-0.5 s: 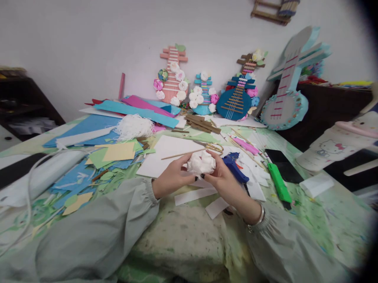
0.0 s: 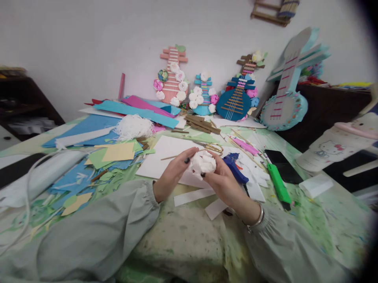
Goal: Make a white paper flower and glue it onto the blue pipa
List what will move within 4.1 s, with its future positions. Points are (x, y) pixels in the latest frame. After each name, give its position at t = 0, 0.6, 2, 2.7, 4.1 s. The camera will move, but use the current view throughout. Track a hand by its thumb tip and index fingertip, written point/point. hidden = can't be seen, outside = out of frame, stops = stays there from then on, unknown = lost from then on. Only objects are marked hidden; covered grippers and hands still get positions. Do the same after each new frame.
white paper flower: (203, 164) (204, 165) (204, 169) (203, 170) (195, 177)
left hand: (190, 159)/(199, 148) (194, 164)/(202, 153) (195, 167)/(203, 158) (196, 166)/(201, 165) (193, 166)/(196, 166)
right hand: (204, 173)/(205, 151) (213, 155)/(207, 153) (209, 159)/(207, 156) (209, 160)/(204, 158) (204, 164)/(201, 161)

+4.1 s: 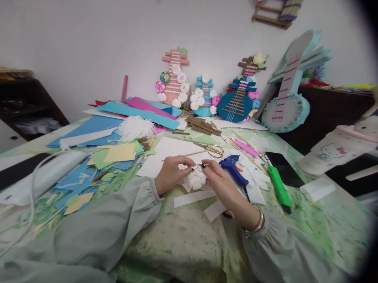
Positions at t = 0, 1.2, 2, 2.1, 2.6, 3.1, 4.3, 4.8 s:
white paper flower: (195, 178) (182, 165) (181, 172) (185, 178) (196, 175) (200, 177) (197, 180) (197, 177)
blue hot glue gun: (233, 167) (233, 167) (247, 154) (250, 151) (230, 159) (223, 164) (225, 171) (238, 159)
left hand: (192, 167)/(195, 167) (182, 158)/(185, 158) (178, 160)/(176, 162) (180, 166)/(178, 169) (184, 168)/(185, 169) (190, 168)/(191, 169) stops

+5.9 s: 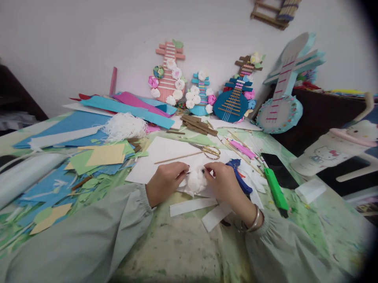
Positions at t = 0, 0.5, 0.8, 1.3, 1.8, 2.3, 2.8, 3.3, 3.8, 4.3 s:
white paper flower: (195, 181) (193, 181) (191, 184) (191, 186) (190, 189) (190, 190) (190, 191) (191, 186) (193, 180) (196, 179)
left hand: (187, 171)/(189, 173) (186, 170)/(188, 172) (186, 170)/(190, 171) (190, 175)/(194, 177) (190, 175)/(195, 178) (189, 175)/(194, 179) (189, 175)/(194, 178) (187, 171)/(190, 172) (185, 167)/(188, 167) (189, 169)/(192, 170)
right hand: (207, 171)/(203, 172) (208, 175)/(202, 173) (200, 178)/(198, 170) (200, 178)/(198, 171) (200, 179)/(194, 176) (198, 180)/(192, 178) (199, 180)/(192, 178) (197, 185)/(194, 169) (192, 186)/(195, 163) (197, 180)/(195, 164)

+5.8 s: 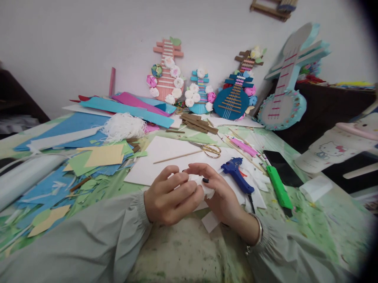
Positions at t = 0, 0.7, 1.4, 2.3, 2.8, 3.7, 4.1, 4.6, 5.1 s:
white paper flower: (201, 189) (201, 182) (199, 181) (200, 183) (200, 186) (187, 181) (194, 189) (191, 190) (193, 186)
blue hot glue gun: (236, 171) (236, 171) (236, 171) (236, 171) (236, 171) (236, 171) (234, 170) (238, 163) (243, 167)
left hand: (198, 191)/(202, 193) (189, 171)/(193, 157) (189, 171)/(193, 170) (192, 173)/(200, 171) (193, 175)/(202, 173) (184, 165)/(190, 166) (191, 176)/(194, 179) (189, 174)/(193, 176) (187, 177)/(191, 180)
right hand: (203, 183)/(194, 168) (205, 169)/(196, 165) (201, 173)/(201, 163) (209, 168)/(195, 167) (203, 173)/(194, 171) (212, 170)/(210, 174) (234, 178)/(245, 174) (236, 169)/(242, 169) (235, 174)/(236, 184)

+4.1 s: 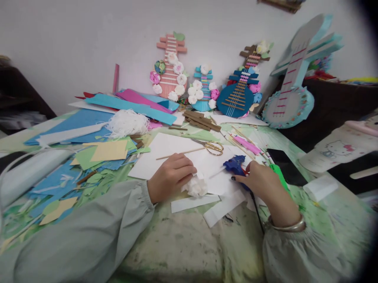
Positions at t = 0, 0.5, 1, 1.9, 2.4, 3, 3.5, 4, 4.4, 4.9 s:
white paper flower: (196, 185) (194, 186) (195, 182) (195, 176) (196, 179) (196, 179) (198, 181) (196, 185) stops
blue hot glue gun: (237, 167) (240, 161) (246, 164) (242, 163) (253, 156) (252, 156) (239, 161) (239, 168) (237, 174) (238, 174)
small white paper petal: hidden hidden hidden (194, 155) (167, 153) hidden hidden hidden hidden hidden
left hand: (193, 172)/(197, 175) (191, 170)/(195, 172) (189, 173)/(194, 176) (191, 157)/(192, 156) (165, 145)/(165, 144) (185, 162)/(188, 155) (190, 168)/(198, 166) (189, 174)/(193, 177) stops
right hand: (236, 175)/(247, 172) (239, 166)/(245, 167) (237, 171)/(238, 181) (233, 169)/(229, 178) (243, 159)/(240, 169) (241, 160)/(238, 168) (229, 164)/(227, 172) (233, 176)/(234, 184) (233, 185)/(237, 192) (233, 184)/(238, 190)

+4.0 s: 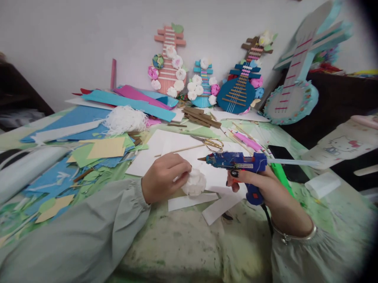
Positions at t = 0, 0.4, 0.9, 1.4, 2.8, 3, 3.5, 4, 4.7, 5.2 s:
white paper flower: (194, 182) (192, 183) (193, 182) (192, 183) (191, 183) (191, 183) (190, 183) (187, 178) (186, 178) (185, 180)
blue hot glue gun: (239, 165) (237, 171) (238, 171) (236, 173) (246, 154) (241, 151) (237, 149) (239, 154) stops
left hand: (187, 171)/(192, 174) (188, 171)/(189, 175) (188, 171)/(190, 176) (187, 171)/(189, 175) (184, 168)/(188, 165) (185, 168)/(189, 167) (186, 168)/(189, 169) (181, 164)/(185, 164) (183, 163)/(190, 163) (184, 163)/(190, 167)
right hand: (232, 173)/(233, 181) (233, 182)/(237, 190) (233, 182)/(238, 187) (233, 184)/(238, 192) (239, 162)/(249, 160) (237, 157)/(246, 154) (232, 154)/(240, 149) (195, 180)/(197, 167) (197, 173)/(193, 169) (197, 176)/(191, 171)

